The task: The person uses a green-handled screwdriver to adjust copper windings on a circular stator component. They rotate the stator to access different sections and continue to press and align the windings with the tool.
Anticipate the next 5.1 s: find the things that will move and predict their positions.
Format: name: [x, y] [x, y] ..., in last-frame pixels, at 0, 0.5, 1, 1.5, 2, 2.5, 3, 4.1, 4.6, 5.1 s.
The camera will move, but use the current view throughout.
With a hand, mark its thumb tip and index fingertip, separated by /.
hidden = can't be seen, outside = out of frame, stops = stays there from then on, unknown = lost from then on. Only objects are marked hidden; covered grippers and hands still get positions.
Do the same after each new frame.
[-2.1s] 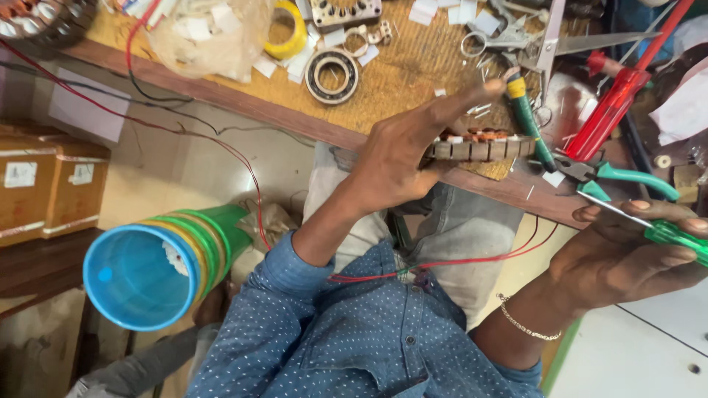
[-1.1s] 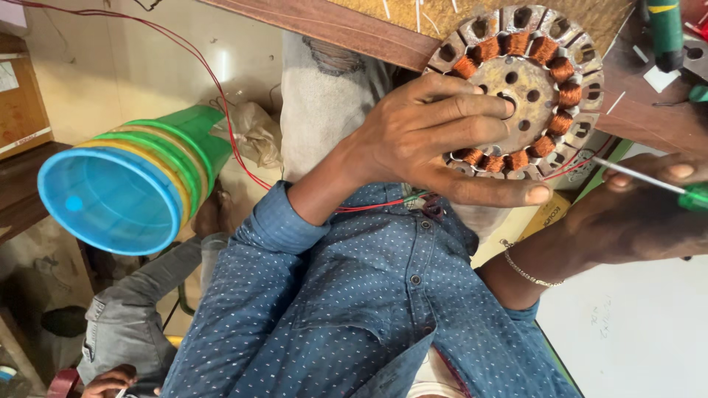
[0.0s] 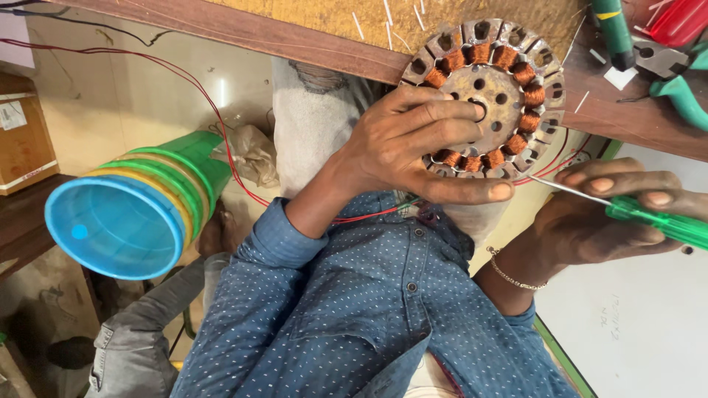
green-handled screwdriver: [631, 210] [560, 199] [523, 185] [523, 184] [523, 187] [551, 202] [666, 216] [614, 204] [615, 229] [640, 224]
left hand: [469, 156]/[506, 197] [465, 156]/[499, 197] [466, 157]/[493, 200] [465, 151]/[500, 197] [464, 154]/[494, 200] [472, 150]/[497, 182] [463, 154]/[487, 173] [460, 160]/[499, 165] [465, 160]/[503, 162] [459, 159]/[511, 163]
right hand: [646, 235]/[646, 206] [568, 211]/[541, 190] [524, 179]/[511, 150] [520, 185]/[514, 173] [498, 184]/[505, 168] [533, 218]/[531, 183] [679, 241]/[648, 201] [580, 196]/[650, 182] [600, 231]/[640, 215] [644, 231]/[661, 210]

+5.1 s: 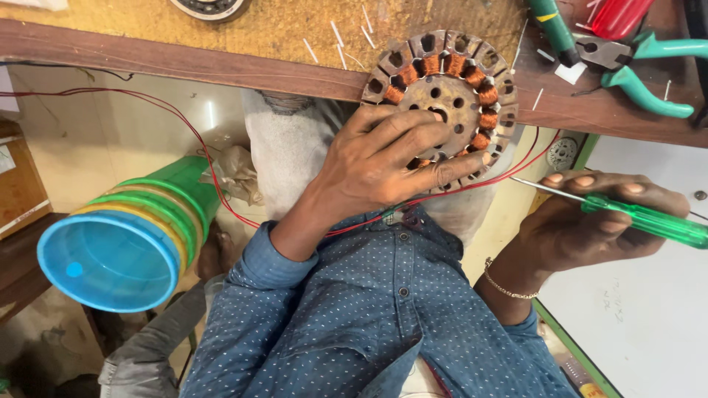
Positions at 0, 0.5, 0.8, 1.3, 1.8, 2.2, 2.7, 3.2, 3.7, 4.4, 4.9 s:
circular stator with copper windings: [439, 113] [437, 113] [437, 115] [437, 116] [438, 115] [434, 115] [427, 115] [432, 113] [441, 112] outside outside
green-handled screwdriver: [614, 208] [600, 176] [588, 165] [586, 180] [581, 203] [570, 157] [562, 145] [564, 142] [618, 156] [606, 123] [605, 121]
left hand: [433, 161]/[481, 160] [434, 160]/[470, 156] [437, 162]/[473, 165] [439, 158]/[468, 158] [441, 163]/[472, 166] [440, 165]/[469, 164] [444, 161]/[463, 153] [441, 168]/[463, 183] [442, 159]/[458, 168] [403, 12]/outside [403, 9]/outside
right hand: [617, 214]/[633, 192] [619, 181]/[615, 161] [602, 171]/[616, 144] [569, 176]/[595, 157] [553, 186]/[593, 180] [573, 170]/[583, 138] [574, 160]/[563, 131] [587, 150]/[556, 143] [652, 168]/[623, 152] [635, 135]/[606, 128] [623, 125]/[598, 125]

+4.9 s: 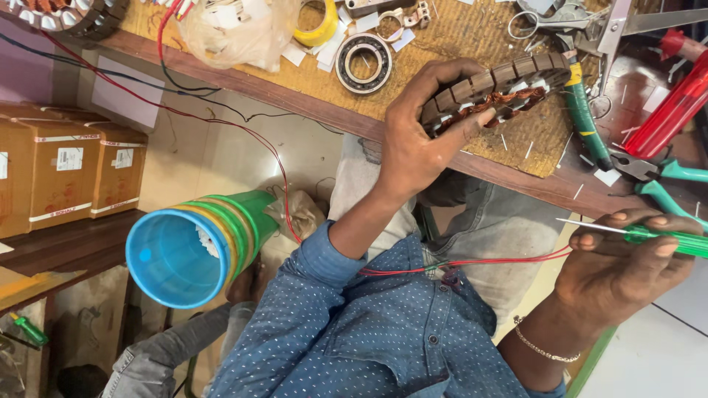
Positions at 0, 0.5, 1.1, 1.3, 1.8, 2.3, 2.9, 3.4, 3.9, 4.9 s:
circular stator with copper windings: [494, 94] [504, 175] [500, 190] [502, 190] [505, 190] [516, 188] [514, 116] [491, 132] [483, 130] [518, 148]
green-handled screwdriver: [647, 235] [627, 249] [640, 276] [636, 277] [644, 292] [658, 296] outside [609, 32] [604, 28] [639, 69]
left hand: [484, 120]/[474, 79] [471, 209]/[502, 181] [481, 225]/[521, 250] [485, 223]/[526, 251] [491, 227]/[531, 259] [504, 219]/[547, 241] [499, 136]/[510, 92] [486, 153]/[498, 104] [481, 149]/[486, 114] [507, 171]/[521, 113]
right hand: [664, 242]/[642, 239] [642, 261]/[647, 249] [661, 293]/[649, 276] [653, 293]/[650, 280] [670, 309]/[664, 288] [697, 319]/[675, 290] outside [595, 48]/[582, 42] [581, 33]/[576, 28] [650, 88]/[626, 85]

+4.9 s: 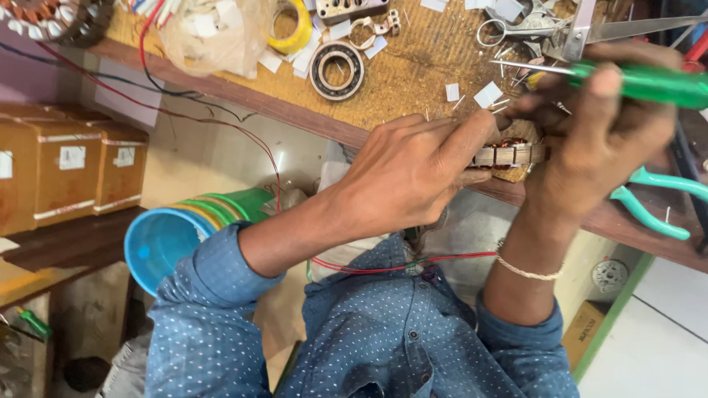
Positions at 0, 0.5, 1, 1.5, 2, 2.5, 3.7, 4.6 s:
circular stator with copper windings: [485, 155] [470, 156] [486, 150] [481, 140] [468, 118] [481, 134] [487, 131] [494, 150]
green-handled screwdriver: [603, 77] [638, 261] [611, 226] [621, 225] [603, 204] [645, 179] [594, 164] [628, 232]
left hand: [475, 177]/[485, 122] [446, 175]/[487, 104] [469, 166]/[486, 115] [465, 163]/[480, 105] [453, 132]/[452, 88] [471, 158]/[485, 106] [479, 152]/[510, 81] [465, 162]/[495, 124]
right hand: [612, 97]/[594, 92] [620, 275]/[633, 227] [589, 223]/[584, 201] [591, 226]/[615, 197] [583, 218]/[594, 179] [611, 169]/[676, 160] [534, 160]/[597, 156] [589, 223]/[647, 207]

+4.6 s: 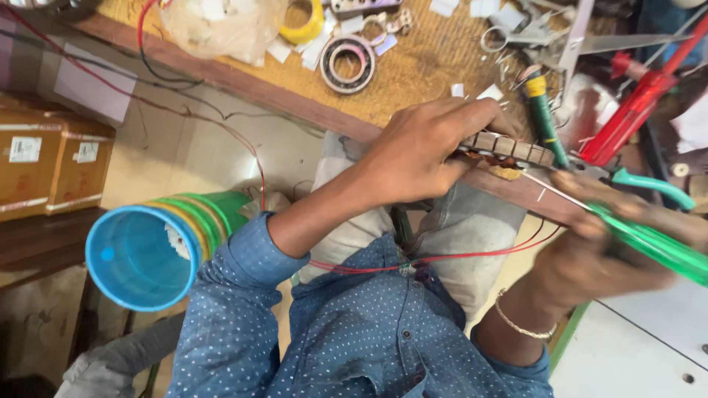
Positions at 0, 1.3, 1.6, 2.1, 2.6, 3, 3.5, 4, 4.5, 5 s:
circular stator with copper windings: [496, 149] [471, 214] [471, 212] [474, 210] [480, 204] [485, 199] [482, 199] [492, 181] [511, 140] [489, 141]
green-handled screwdriver: [619, 224] [538, 334] [536, 331] [526, 322] [566, 282] [575, 265] [589, 271] [579, 238] [567, 204] [563, 174]
left hand: [466, 161]/[498, 124] [475, 263]/[499, 256] [473, 263]/[494, 252] [477, 259]/[500, 250] [486, 251]/[511, 232] [488, 229]/[509, 201] [480, 219]/[505, 184] [478, 212]/[471, 152] [501, 240]/[487, 156] [466, 162]/[490, 95]
right hand: [586, 216]/[633, 203] [512, 328]/[540, 318] [516, 317]/[538, 314] [509, 301]/[525, 301] [523, 267]/[558, 263] [527, 258]/[566, 244] [571, 282]/[597, 260] [707, 331]/[705, 301] [519, 184]/[576, 193] [515, 173]/[557, 170]

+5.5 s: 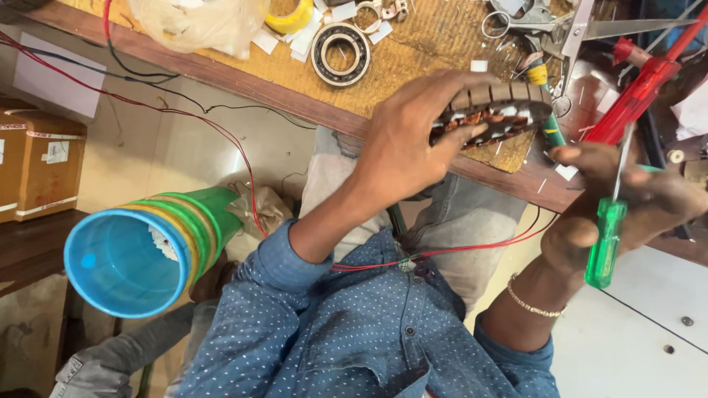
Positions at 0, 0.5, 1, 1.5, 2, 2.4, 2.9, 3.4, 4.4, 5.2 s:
circular stator with copper windings: [490, 113] [494, 147] [489, 159] [493, 158] [492, 165] [492, 175] [487, 179] [489, 180] [481, 187] [485, 187]
green-handled screwdriver: [612, 210] [649, 246] [628, 234] [617, 230] [613, 230] [617, 236] [608, 234] [612, 240] [595, 256] [592, 265]
left hand: [474, 130]/[488, 75] [462, 164]/[499, 124] [451, 166]/[496, 134] [454, 167]/[502, 135] [450, 173]/[505, 141] [451, 182]/[502, 158] [466, 179]/[506, 169] [466, 184]/[505, 175] [435, 185]/[474, 153] [444, 187]/[496, 180]
right hand: [592, 239]/[652, 176] [627, 253]/[653, 221] [607, 238]/[707, 244] [591, 230]/[661, 209] [590, 228]/[653, 211] [601, 246]/[645, 214] [578, 244]/[632, 214] [586, 247]/[634, 220] [582, 269]/[621, 242] [571, 268]/[610, 246]

